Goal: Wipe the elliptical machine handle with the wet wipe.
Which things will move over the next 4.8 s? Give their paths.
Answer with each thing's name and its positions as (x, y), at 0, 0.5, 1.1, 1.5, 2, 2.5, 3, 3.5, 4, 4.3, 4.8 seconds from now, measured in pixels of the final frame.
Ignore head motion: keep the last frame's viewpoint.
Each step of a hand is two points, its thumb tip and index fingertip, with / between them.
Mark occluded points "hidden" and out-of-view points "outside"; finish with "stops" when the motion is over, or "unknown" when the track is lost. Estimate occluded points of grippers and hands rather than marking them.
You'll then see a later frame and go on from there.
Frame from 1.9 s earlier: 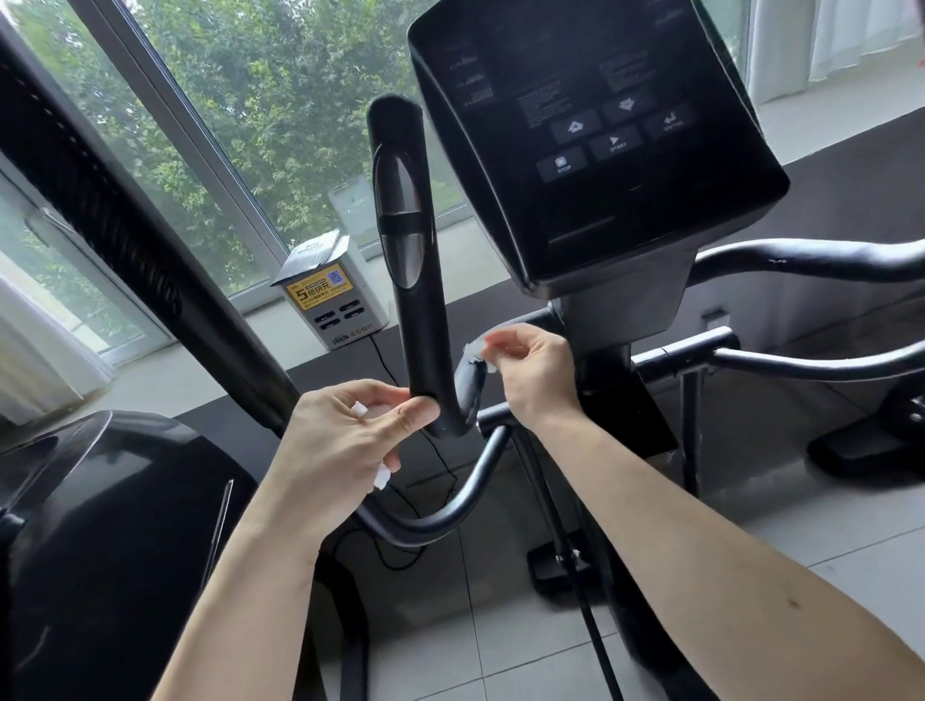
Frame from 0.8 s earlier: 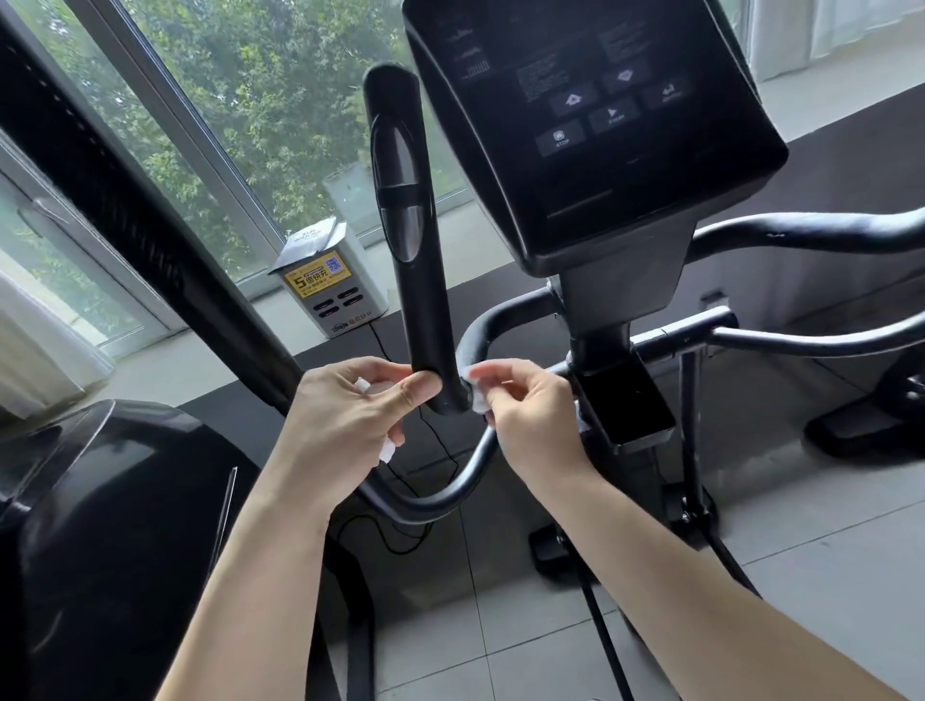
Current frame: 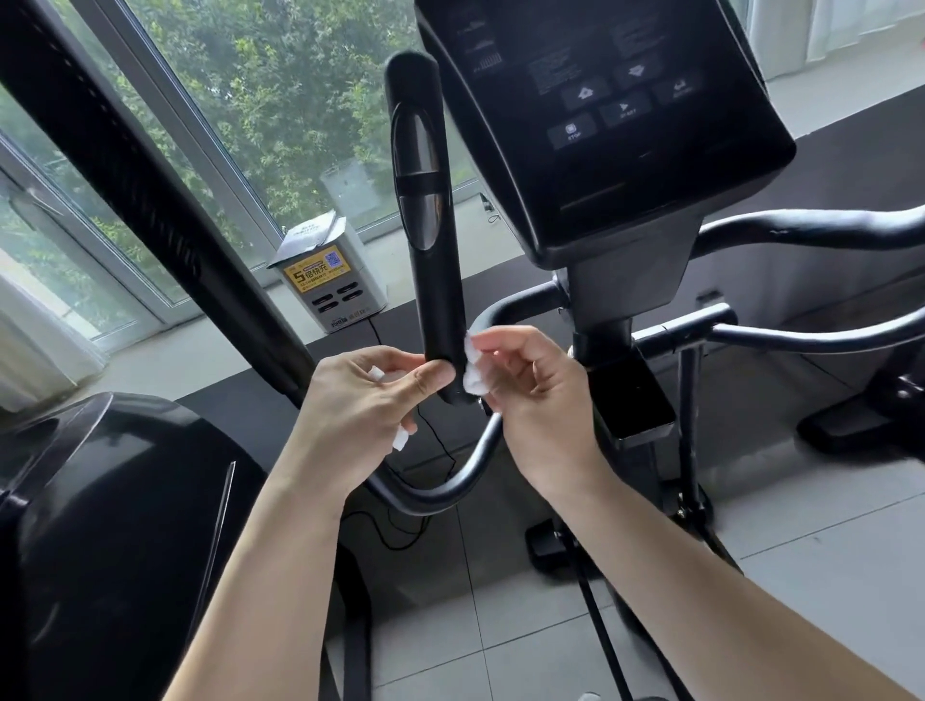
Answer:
crumpled white wet wipe: (474, 369) (460, 370) (476, 383) (496, 353) (502, 321) (491, 357) (515, 329) (482, 365) (470, 436) (560, 483) (594, 591)
wad of white wet wipes: (390, 415) (390, 419) (390, 424) (390, 416) (391, 410) (398, 406) (398, 408) (399, 407) (397, 411) (401, 435) (541, 643)
left hand: (451, 358)/(441, 366) (448, 356)/(442, 365) (442, 366)/(439, 370) (449, 365)/(441, 369) (453, 362)/(444, 364) (461, 357)/(451, 368) (456, 357)/(447, 372) (454, 358)/(448, 373) (458, 352)/(444, 363) (444, 365)/(438, 367) (567, 560)/(577, 590)
right hand: (486, 359)/(478, 348) (469, 369)/(471, 355) (485, 379)/(473, 357) (503, 358)/(496, 349) (510, 315)/(508, 313) (489, 347)/(490, 356) (516, 323)/(514, 324) (487, 369)/(482, 366) (479, 418)/(470, 427) (576, 472)/(561, 476) (610, 595)/(601, 590)

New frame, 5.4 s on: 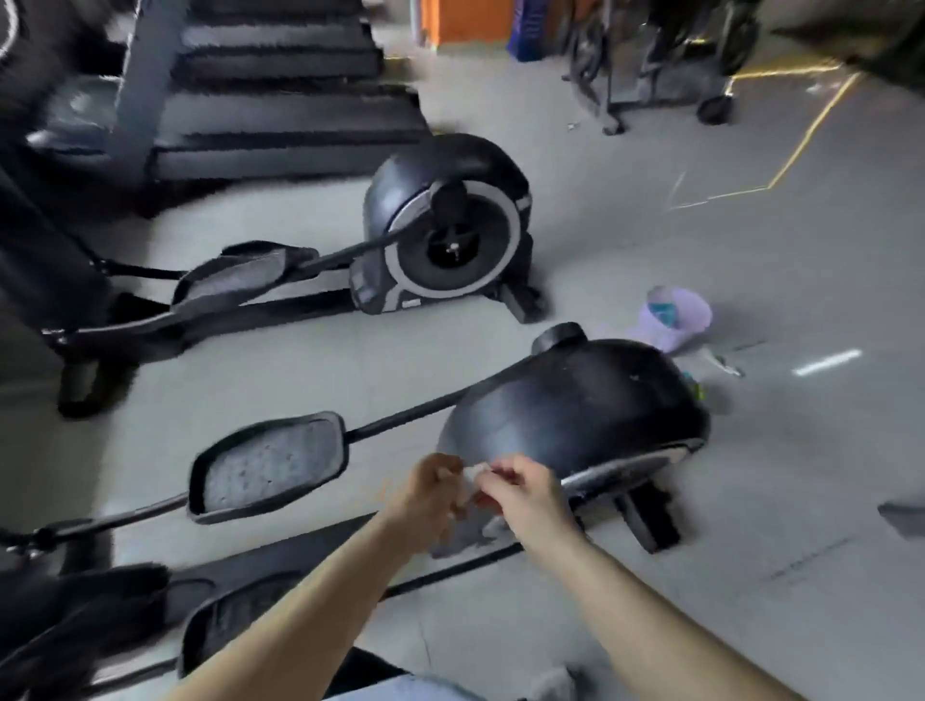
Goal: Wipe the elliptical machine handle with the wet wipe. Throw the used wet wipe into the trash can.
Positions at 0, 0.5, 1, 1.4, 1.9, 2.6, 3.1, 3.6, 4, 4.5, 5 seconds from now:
teal wet wipe pack: hidden (691, 387) (691, 387) (691, 387) (691, 387) (702, 382) (735, 377) (742, 409) stops
left hand: (454, 487)/(461, 479) (915, 438)/outside (907, 355)/(903, 365) (837, 332)/(841, 326) (727, 389)/(722, 391) (699, 380)/(702, 381) (722, 375)/(728, 377) (744, 403)/(731, 405) (757, 402)/(734, 403) (758, 400)/(736, 405) (755, 404)/(742, 406)
right hand: (471, 470)/(480, 479) (915, 451)/(921, 464) outside (877, 328)/(875, 324) (747, 372)/(740, 372) (706, 377)/(702, 373) (736, 369)/(735, 363) (745, 399)/(747, 398) (762, 404)/(752, 405) (765, 404)/(755, 406) (750, 405)/(754, 405)

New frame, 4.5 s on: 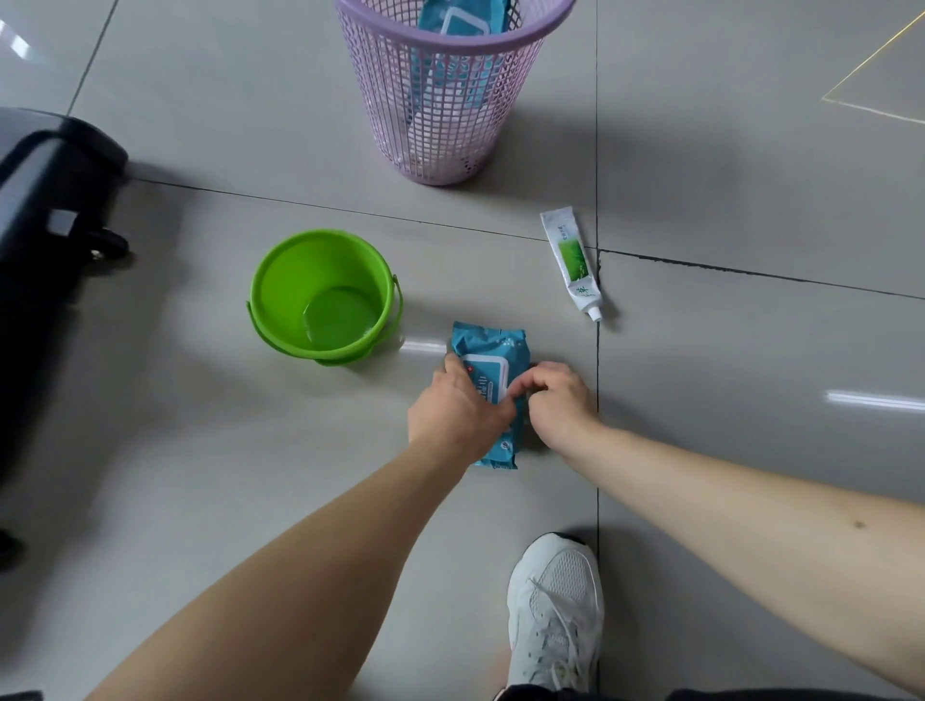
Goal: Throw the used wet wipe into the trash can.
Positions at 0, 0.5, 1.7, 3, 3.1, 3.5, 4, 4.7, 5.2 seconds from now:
wad of white wet wipes: hidden hidden (438, 408) (474, 409) (472, 413) (475, 401) (476, 407) (479, 412) (482, 424)
white wet wipe sheet: hidden hidden hidden (491, 392) (488, 397) (492, 393) (503, 385) (510, 382) (514, 374)
left hand: (522, 387)/(463, 372) (479, 392)/(462, 380) (438, 400)/(432, 401) (481, 395)/(470, 407) (481, 403)/(473, 405) (479, 397)/(472, 399) (490, 402)/(479, 401) (478, 407)/(478, 403) (477, 422)/(492, 390)
right hand: (545, 406)/(513, 398) (499, 391)/(507, 394) (490, 409)/(497, 410) (499, 398)/(510, 397) (492, 417)/(500, 413) (495, 399)/(507, 404) (513, 363)/(516, 371) (504, 337)/(505, 363) (539, 317)/(538, 347)

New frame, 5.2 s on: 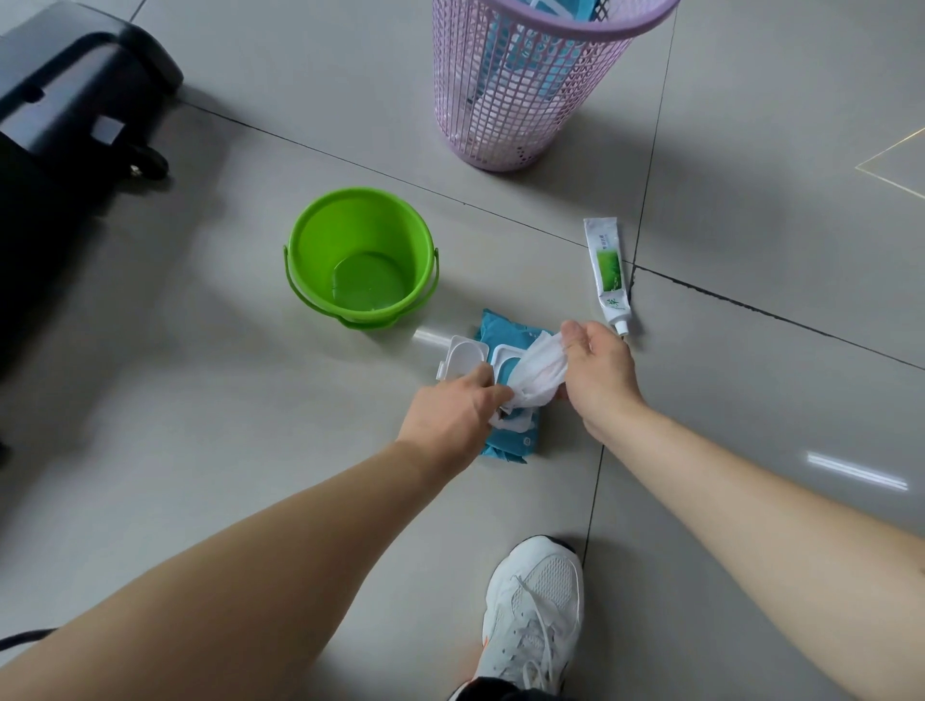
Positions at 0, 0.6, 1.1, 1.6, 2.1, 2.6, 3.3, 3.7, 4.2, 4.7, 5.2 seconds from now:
wad of white wet wipes: (496, 415) (498, 412) (489, 418) (489, 416) (492, 417) (499, 389) (466, 371) (458, 368) (463, 303) (326, 211) (145, 128)
teal wet wipe pack: (510, 386) (510, 386) (510, 385) (509, 386) (510, 383) (509, 384) (504, 384) (497, 386) (507, 311) (375, 213) (258, 158)
white wet wipe sheet: (538, 370) (559, 363) (532, 391) (520, 385) (519, 363) (543, 369) (573, 416) (558, 411) (584, 336) (437, 189) (314, 206)
left hand: (491, 411)/(511, 382) (486, 402)/(494, 388) (499, 419)/(490, 393) (487, 405)/(493, 399) (493, 408)/(501, 406) (492, 373)/(494, 366) (492, 374)/(480, 376) (486, 377)/(446, 366) (486, 309)/(460, 330) (332, 216)/(326, 235) (159, 137)/(174, 151)
right hand: (574, 317)/(567, 348) (554, 314)/(563, 330) (512, 400)/(541, 416) (502, 391)/(531, 407) (514, 382)/(531, 376) (508, 383)/(542, 381) (542, 338)/(551, 376) (507, 387)/(542, 376) (523, 325)/(547, 314) (388, 223)/(414, 206) (290, 147)/(283, 148)

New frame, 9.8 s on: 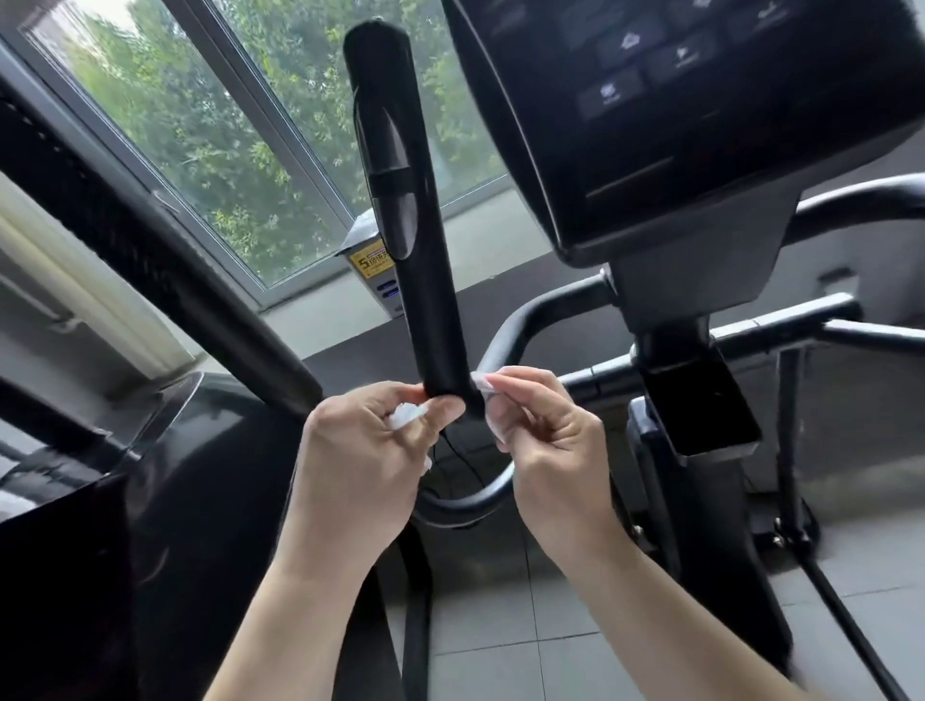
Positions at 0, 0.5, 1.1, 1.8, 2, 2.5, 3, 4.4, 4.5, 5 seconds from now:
white wet wipe sheet: (487, 395) (544, 319) (523, 347) (528, 357) (502, 414) (490, 378) (518, 323) (524, 353) (550, 334) (526, 361)
left hand: (456, 397)/(449, 405) (454, 397)/(443, 411) (456, 396)/(446, 412) (458, 393)/(443, 412) (457, 393)/(444, 412) (457, 396)/(441, 413) (460, 394)/(441, 416) (456, 397)/(435, 416) (454, 397)/(432, 415) (457, 399)/(440, 411)
right hand: (494, 409)/(477, 392) (538, 315)/(539, 313) (535, 341)/(521, 335) (524, 369)/(520, 372) (503, 409)/(507, 416) (504, 383)/(493, 375) (529, 341)/(516, 328) (544, 372)/(537, 346) (556, 341)/(559, 330) (499, 384)/(514, 374)

